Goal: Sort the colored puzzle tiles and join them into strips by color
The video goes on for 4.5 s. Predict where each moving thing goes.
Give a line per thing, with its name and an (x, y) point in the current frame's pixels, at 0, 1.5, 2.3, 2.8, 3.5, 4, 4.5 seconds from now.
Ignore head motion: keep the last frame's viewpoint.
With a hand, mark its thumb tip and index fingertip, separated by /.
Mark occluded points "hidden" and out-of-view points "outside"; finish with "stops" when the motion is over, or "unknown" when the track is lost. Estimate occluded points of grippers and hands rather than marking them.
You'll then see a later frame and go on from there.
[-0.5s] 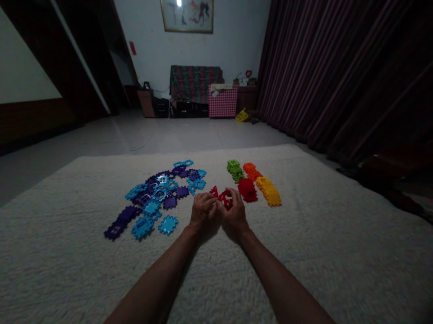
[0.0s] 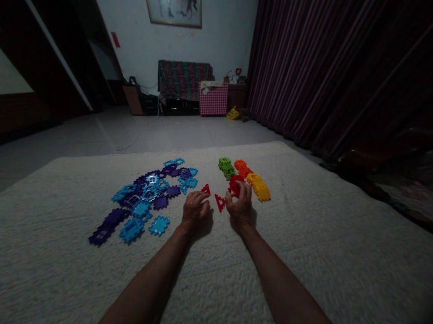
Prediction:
red triangle tile: (219, 202) (219, 201) (210, 206) (214, 204) (217, 203) (213, 205) (215, 212)
left hand: (205, 201)/(210, 197) (194, 198)/(201, 194) (201, 195)/(206, 200) (200, 193)/(204, 200) stops
right hand: (229, 192)/(234, 181) (217, 203)/(220, 196) (217, 202)/(211, 197) (213, 205)/(206, 202) (223, 209)/(220, 195) (220, 201)/(217, 206) (218, 202)/(223, 202)

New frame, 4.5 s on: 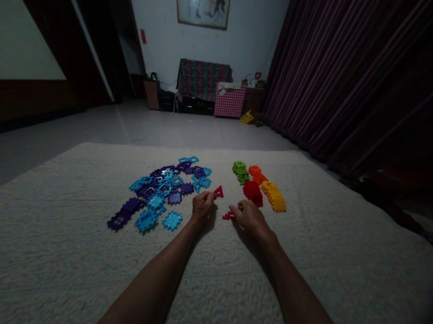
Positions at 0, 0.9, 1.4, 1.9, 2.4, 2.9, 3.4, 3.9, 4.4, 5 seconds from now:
red triangle tile: (219, 193) (219, 192) (219, 192) (215, 194) (224, 200) (228, 210) (233, 208) (257, 204) hidden hidden
red triangle tile: (228, 216) (255, 202) hidden hidden hidden hidden hidden hidden hidden hidden
left hand: (213, 194)/(215, 201) (213, 194)/(214, 202) (203, 189)/(206, 189) (195, 188)/(197, 183) (203, 191)/(205, 188) (203, 192)/(206, 188) (205, 192)/(207, 188) (204, 192)/(206, 188) (202, 192)/(205, 188) (209, 206)/(211, 203)
right hand: (231, 206)/(236, 207) (251, 204)/(259, 194) (244, 207)/(243, 196) (220, 200)/(214, 189) (230, 202)/(224, 201) (234, 204)/(233, 195) (230, 209)/(233, 196) (252, 206)/(260, 194) (250, 207)/(250, 196) (237, 217)/(232, 206)

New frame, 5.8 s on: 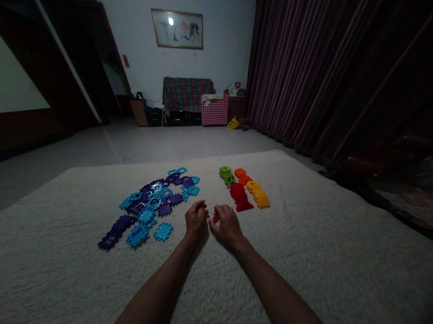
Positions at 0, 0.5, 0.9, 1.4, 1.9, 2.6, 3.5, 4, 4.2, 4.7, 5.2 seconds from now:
red triangle tile: (216, 216) (242, 205) hidden hidden hidden hidden hidden hidden hidden hidden hidden
light blue triangle tiles: (190, 192) (190, 192) (190, 192) (190, 192) (190, 192) (193, 188) (206, 195) (206, 192) (206, 192) (203, 196) (201, 199)
left hand: (204, 208)/(205, 202) (204, 208)/(205, 202) (204, 208)/(206, 202) (193, 205)/(196, 198) unknown
right hand: (213, 220)/(213, 212) (239, 207)/(245, 196) (233, 209)/(234, 199) (216, 202)/(213, 202) (216, 197)/(213, 196) (215, 196)/(212, 196) (212, 199)/(209, 196) (212, 195)/(212, 194) (207, 199)/(208, 188) (205, 202)/(205, 192) (205, 202)/(205, 193)

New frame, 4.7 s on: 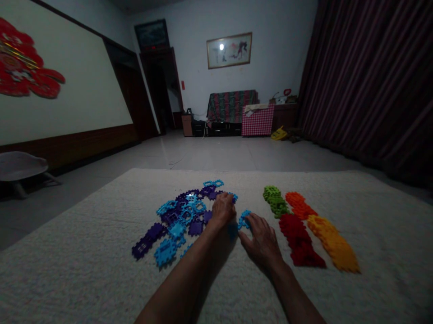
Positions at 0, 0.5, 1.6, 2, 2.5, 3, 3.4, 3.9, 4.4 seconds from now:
small light blue tile: (233, 197) (230, 200) (229, 200) (232, 206) (226, 209) (226, 209) (226, 209) hidden hidden
light blue open tile: hidden hidden hidden hidden hidden (197, 198) (211, 194) (229, 213) (229, 213)
left hand: (231, 205)/(234, 198) (230, 207)/(227, 198) (225, 198)/(227, 199) (229, 203)/(231, 202) (199, 202)/(196, 191) (193, 200)/(196, 193) (206, 193)/(208, 186) (220, 207)/(222, 199) (165, 207)/(164, 201)

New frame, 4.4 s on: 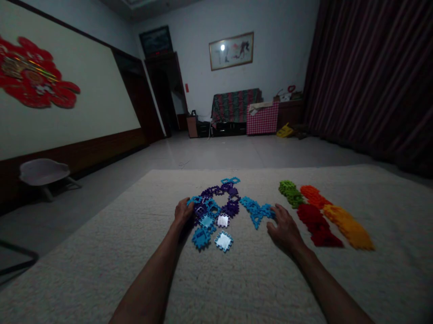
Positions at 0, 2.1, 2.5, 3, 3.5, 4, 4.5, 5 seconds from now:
light blue frame tile: hidden (222, 197) (251, 211) (252, 211) hidden hidden hidden hidden
left hand: (192, 202)/(190, 198) (218, 200)/(219, 192) (242, 203)/(244, 195) (198, 219)/(198, 212) (199, 219)/(200, 214) stops
right hand: (271, 220)/(270, 207) (259, 218)/(265, 207) (265, 214)/(267, 206) (268, 214)/(267, 209) (220, 247)/(221, 231) (223, 242)/(221, 233) (223, 243)/(219, 230) (225, 246)/(222, 231)

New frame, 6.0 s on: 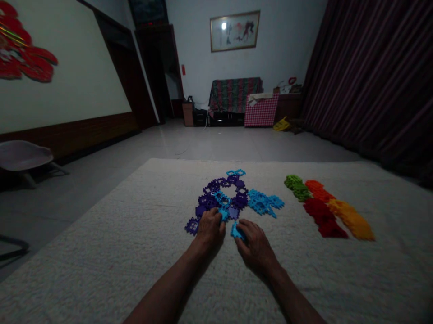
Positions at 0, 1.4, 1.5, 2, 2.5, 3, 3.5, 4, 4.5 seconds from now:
solid light blue square tile: (237, 231) (268, 202) (270, 200) hidden hidden hidden hidden hidden hidden
light blue square tile stack: (223, 216) (267, 199) (268, 205) hidden hidden hidden hidden hidden hidden
light blue square frame tile: (221, 198) (221, 198) (221, 198) (223, 198) (223, 200) (221, 196) (229, 194) (251, 187) hidden
left hand: (221, 222)/(223, 220) (268, 201)/(269, 198) (261, 198)/(263, 195) (214, 197)/(215, 194) (216, 196)/(215, 196) (214, 192)/(214, 194) (222, 192)/(223, 195) (220, 192)/(222, 194) (230, 196)/(229, 196)

